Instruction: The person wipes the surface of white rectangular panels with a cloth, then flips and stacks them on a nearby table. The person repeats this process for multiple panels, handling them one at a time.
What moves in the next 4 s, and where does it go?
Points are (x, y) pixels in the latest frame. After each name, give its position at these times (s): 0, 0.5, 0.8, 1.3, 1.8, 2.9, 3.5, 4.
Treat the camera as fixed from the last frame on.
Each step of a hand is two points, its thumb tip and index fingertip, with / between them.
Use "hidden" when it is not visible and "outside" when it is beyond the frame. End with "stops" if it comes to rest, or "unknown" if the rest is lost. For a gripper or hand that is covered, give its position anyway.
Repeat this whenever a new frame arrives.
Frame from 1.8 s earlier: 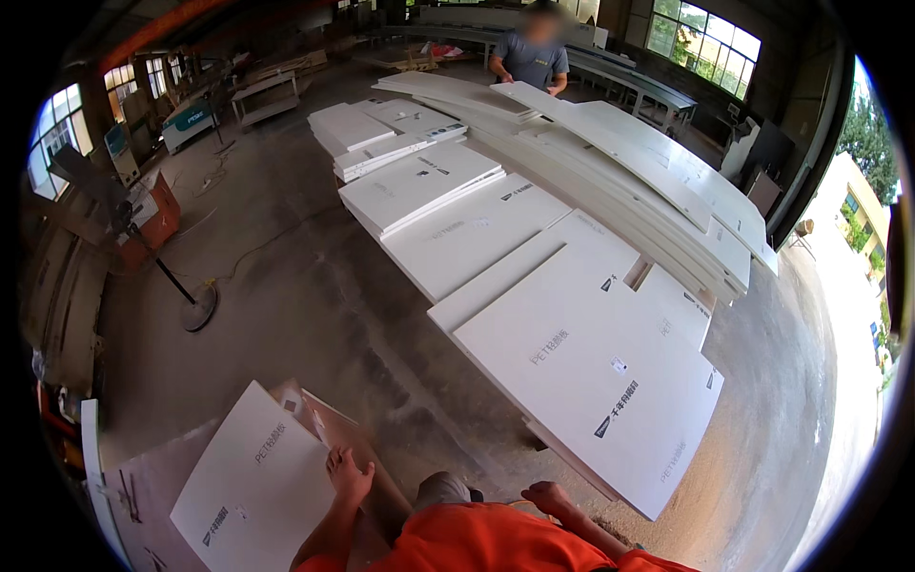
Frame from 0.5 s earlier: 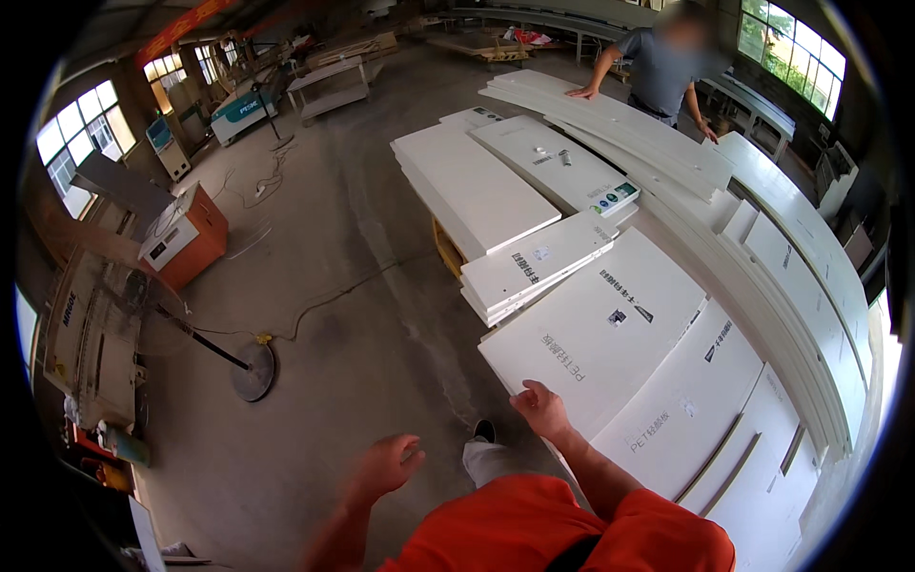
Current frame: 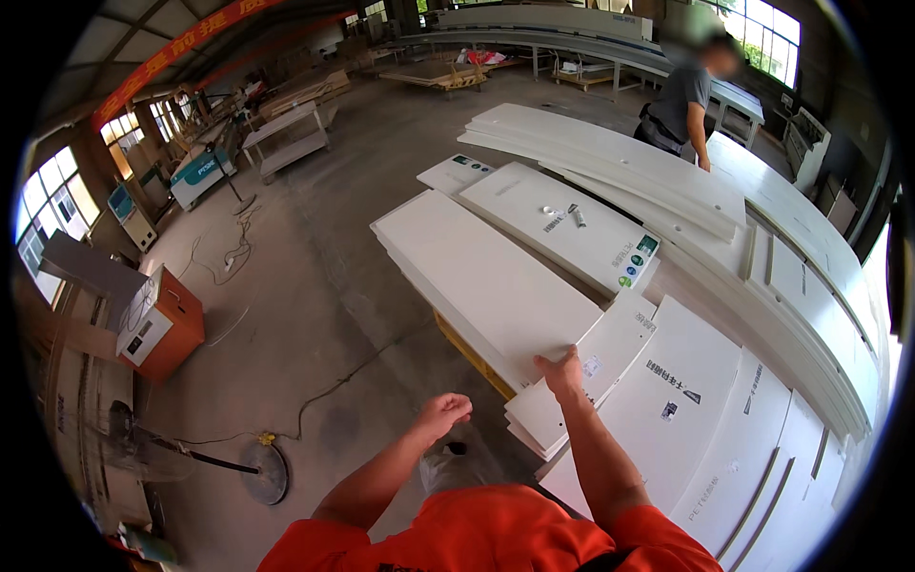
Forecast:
bunch of long plain white panels: (479, 279) (464, 271) (461, 290) (470, 375) outside hidden hidden hidden
left hand: (467, 404)/(468, 401) (452, 304)/(461, 310) (438, 320)/(449, 329) (426, 305)/(446, 312) (517, 568)/outside outside outside outside
right hand: (536, 356)/(562, 345) (473, 384)/(507, 387) (484, 379)/(497, 385) (491, 511)/(497, 517) outside unknown

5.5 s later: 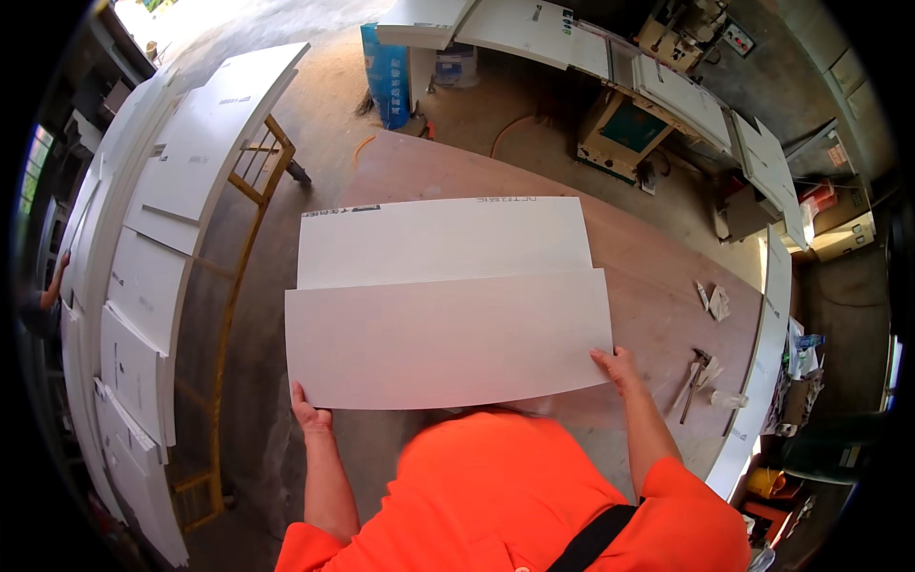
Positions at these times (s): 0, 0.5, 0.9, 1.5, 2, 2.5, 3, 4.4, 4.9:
bunch of long plain white panels: (448, 340) (432, 341) (383, 351) (301, 399) (301, 399) (301, 399) (301, 399) hidden hidden
pair of wide printed white panels: (207, 136) (207, 136) (207, 136) (207, 136) (207, 136) (207, 136) (207, 136) (206, 141) (232, 114)
left hand: (292, 379)/(303, 368) (307, 385)/(327, 366) (325, 379)/(344, 370) (248, 486)/(254, 484) (237, 496)/(241, 494) (230, 494)/(234, 493) (204, 453)/(209, 454) (162, 212)/(156, 218) (198, 222)/(187, 229)
right hand: (594, 346)/(598, 343) (589, 320)/(595, 315) (555, 292)/(586, 268) (264, 392)/(252, 360) (220, 439)/(216, 418) (237, 471)/(238, 450) (218, 416)/(223, 396) (250, 190)/(252, 208) (338, 122)/(354, 137)

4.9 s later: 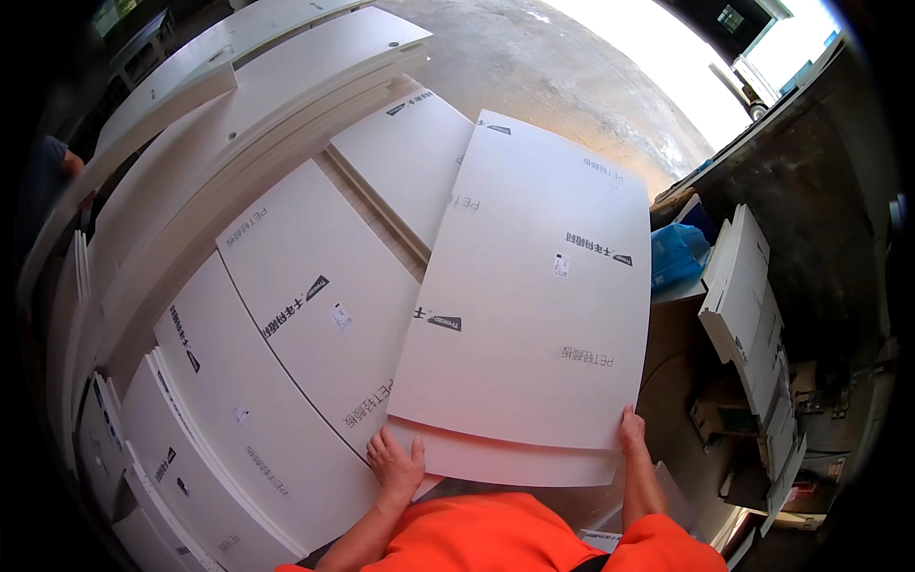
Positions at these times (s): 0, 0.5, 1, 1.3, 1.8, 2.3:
pair of wide printed white panels: (529, 283) (528, 259) (533, 257) (525, 256) (517, 280) (517, 280)
printed white panel with sticker: (254, 422) (254, 422) (254, 422) (251, 444) (238, 460) (243, 453)
left hand: (418, 442)/(385, 428) (472, 443)/(437, 433) (410, 482)/(432, 489) (353, 496)/(375, 483) (338, 511)/(355, 483) (339, 512)/(357, 487)
right hand: (629, 403)/(624, 416) (648, 330)/(645, 347) (649, 322)/(647, 334) (620, 335)/(641, 328) (390, 494)/(387, 465) (414, 488)/(398, 449)

